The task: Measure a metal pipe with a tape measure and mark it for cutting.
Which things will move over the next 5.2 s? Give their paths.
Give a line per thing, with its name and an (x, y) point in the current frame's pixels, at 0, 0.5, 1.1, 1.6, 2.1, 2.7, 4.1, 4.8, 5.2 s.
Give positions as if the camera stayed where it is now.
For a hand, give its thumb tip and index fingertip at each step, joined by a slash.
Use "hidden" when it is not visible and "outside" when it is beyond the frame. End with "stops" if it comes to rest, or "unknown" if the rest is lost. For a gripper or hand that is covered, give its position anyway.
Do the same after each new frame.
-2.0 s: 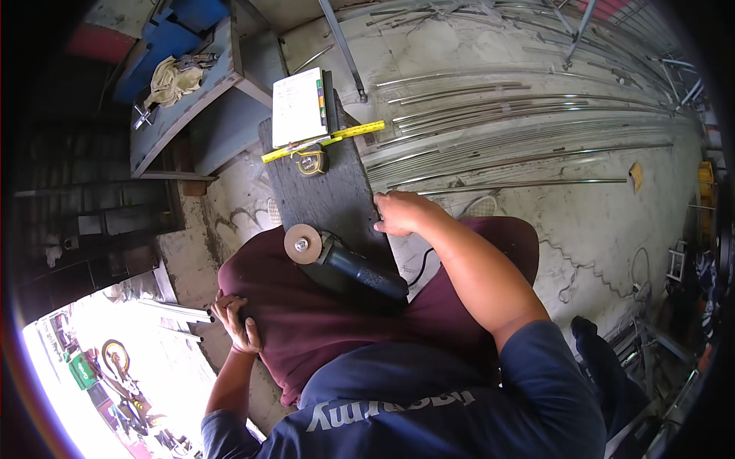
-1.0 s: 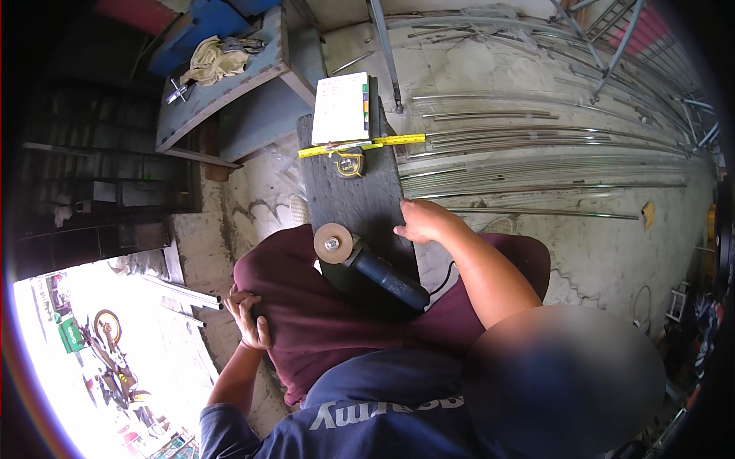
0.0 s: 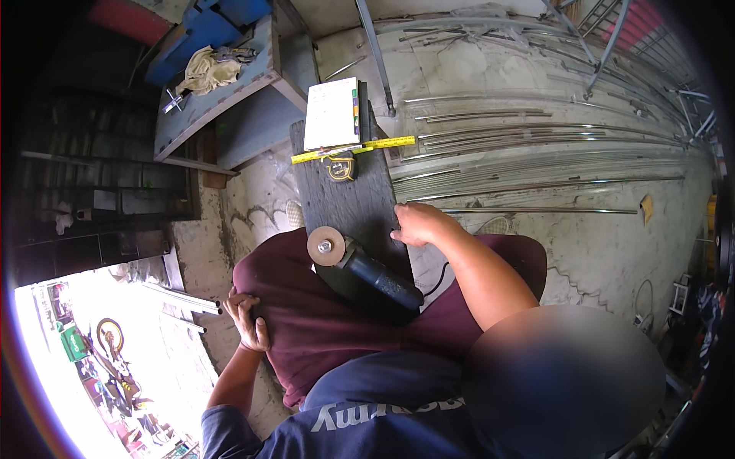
long shiny steel pipe: (544, 185) (544, 185) (544, 185) (544, 185) (544, 185) (544, 185) (544, 185) (555, 184) (568, 182)
right hand: (394, 235)/(406, 221) (394, 235)/(406, 220) (398, 234)/(411, 219) (397, 233)/(409, 218) (395, 233)/(407, 218) (396, 234)/(408, 218) (418, 265)/(429, 263) (419, 262)/(425, 262) (418, 256)/(423, 256)

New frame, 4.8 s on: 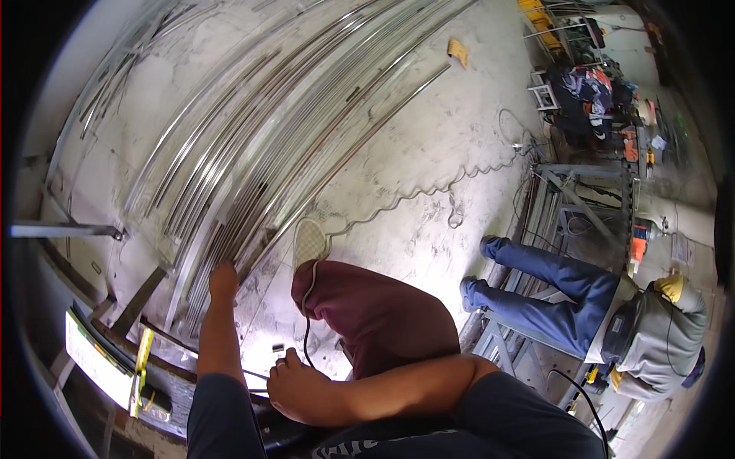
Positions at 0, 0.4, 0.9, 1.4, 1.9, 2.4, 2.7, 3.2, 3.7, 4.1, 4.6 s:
blue angle grinder: (281, 434) (281, 434) (281, 434) (281, 434) (281, 434) (281, 434) (281, 434) (255, 429) outside outside outside
long shiny steel pipe: (333, 124) (347, 111) (349, 120) (257, 224) (265, 221) (274, 211) (281, 192) (285, 163) (265, 133) (267, 141) (254, 152)
left hand: (229, 271)/(226, 267) (237, 281)/(229, 273) (227, 288)/(210, 306) outside outside outside outside/(264, 444) (393, 443)/(342, 452) (335, 458)/outside (313, 451)/outside (311, 418)/(301, 457)
right hand: (282, 399)/(285, 385) (275, 385)/(277, 373) (231, 303)/(255, 293) (381, 321)/(330, 280) (360, 300)/(315, 302) (358, 365)/(305, 315) (231, 383)/(224, 386) (268, 415)/(265, 406) (278, 454)/(242, 434) outside/(239, 451) outside

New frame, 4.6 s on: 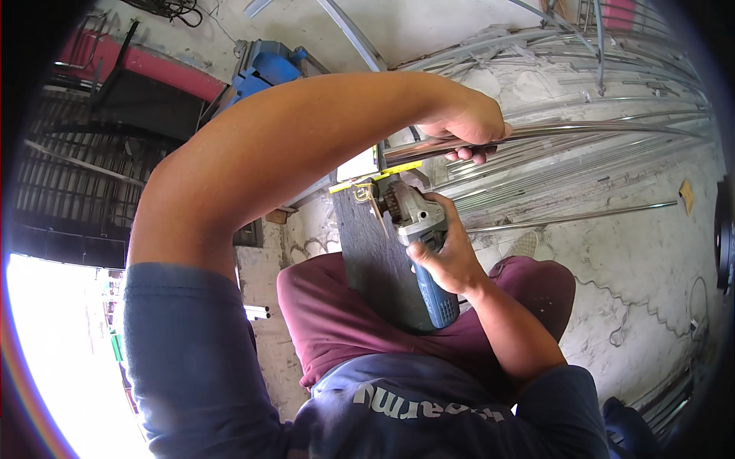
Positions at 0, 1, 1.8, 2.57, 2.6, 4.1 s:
blue angle grinder: (425, 250) (436, 234) (437, 231) (437, 229) (437, 230) (411, 246)
left hand: (518, 133)/(489, 159) (520, 135)/(488, 159) (509, 155)/(481, 135) (485, 158)/(473, 130) (485, 158)/(473, 131) (480, 137)/(467, 124)
right hand: (408, 246)/(423, 199) (418, 235)/(441, 184) (419, 231)/(443, 181) (421, 222)/(446, 173) (421, 221)/(447, 172) (415, 230)/(409, 194)

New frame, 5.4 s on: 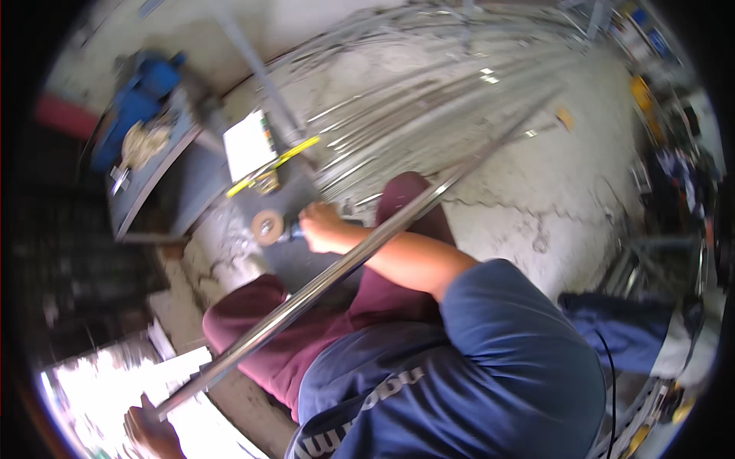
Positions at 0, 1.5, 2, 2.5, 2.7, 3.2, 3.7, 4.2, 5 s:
blue angle grinder: (293, 228) (309, 229) stops
long shiny steel pipe: (373, 243) (384, 202) (395, 259) (388, 286) (406, 278) (407, 252) (288, 304) (269, 310) (252, 304)
left hand: (141, 397)/(145, 416) (199, 377)/(195, 372) (216, 376)/(214, 373) (221, 384)/(203, 368) (217, 389)/(203, 365) (228, 346)/(201, 327) (231, 311)/(195, 292) (212, 359)/(200, 361) (209, 338)/(211, 327)
right hand: (312, 237)/(310, 222) (326, 268)/(331, 263) (441, 231)/(437, 222) (385, 296)/(379, 281) (382, 308)/(380, 287) (420, 242)/(421, 195) (423, 180)/(420, 145) (443, 173)/(445, 148) (466, 161)/(468, 145)

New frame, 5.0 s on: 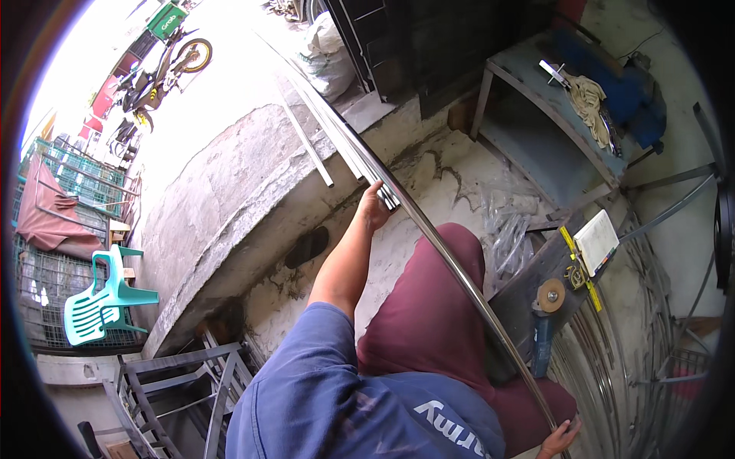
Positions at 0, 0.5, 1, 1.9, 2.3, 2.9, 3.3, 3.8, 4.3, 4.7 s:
long shiny steel pipe: (442, 248) (443, 247) (450, 268) (444, 283) (439, 287) (435, 287) (434, 289) (440, 308) (436, 310) (435, 303)
left hand: (377, 179)/(391, 182) (385, 179)/(393, 183) (329, 149)/(356, 150) (346, 171)/(362, 180) (335, 171)/(352, 178) (332, 175)/(349, 182) (331, 174)/(350, 183) (325, 174)/(342, 187) (320, 174)/(340, 186) (317, 173)/(323, 179)

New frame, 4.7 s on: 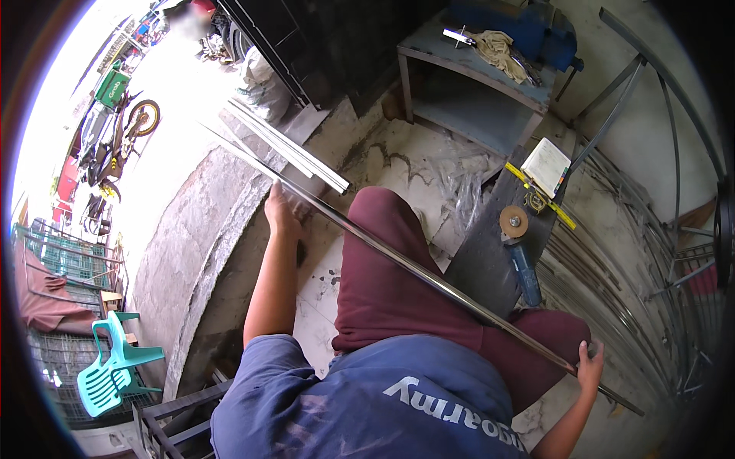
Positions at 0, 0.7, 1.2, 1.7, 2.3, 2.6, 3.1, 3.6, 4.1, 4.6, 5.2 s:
long shiny steel pipe: (408, 265) (361, 249) (394, 263) (499, 327) (448, 322) (442, 319) (437, 315) (402, 265) (393, 263) (383, 267) (353, 257)
yellow and black tape measure: (535, 201) (535, 201) (535, 201) (535, 201) (535, 201) (535, 201) (532, 201) (606, 289) (607, 333) (571, 319) (474, 322)
left hand: (272, 181)/(279, 186) (503, 303)/(527, 222) (370, 288)/(380, 250) (339, 270)/(344, 228) (352, 278)/(357, 238) (358, 279)/(365, 239) (350, 278)/(356, 242) (463, 316)/(475, 299) (374, 252)/(374, 245) (366, 254)/(374, 242) (463, 309)/(458, 291)
right hand: (584, 342)/(595, 335) (542, 318)/(569, 237) (543, 371)/(566, 347) (529, 361)/(550, 335) (558, 329)/(567, 320) (535, 215)/(543, 198) (529, 211)/(530, 193) (596, 301)/(612, 269) (596, 333)/(616, 311) (568, 325)/(578, 295) (460, 332)/(481, 277)

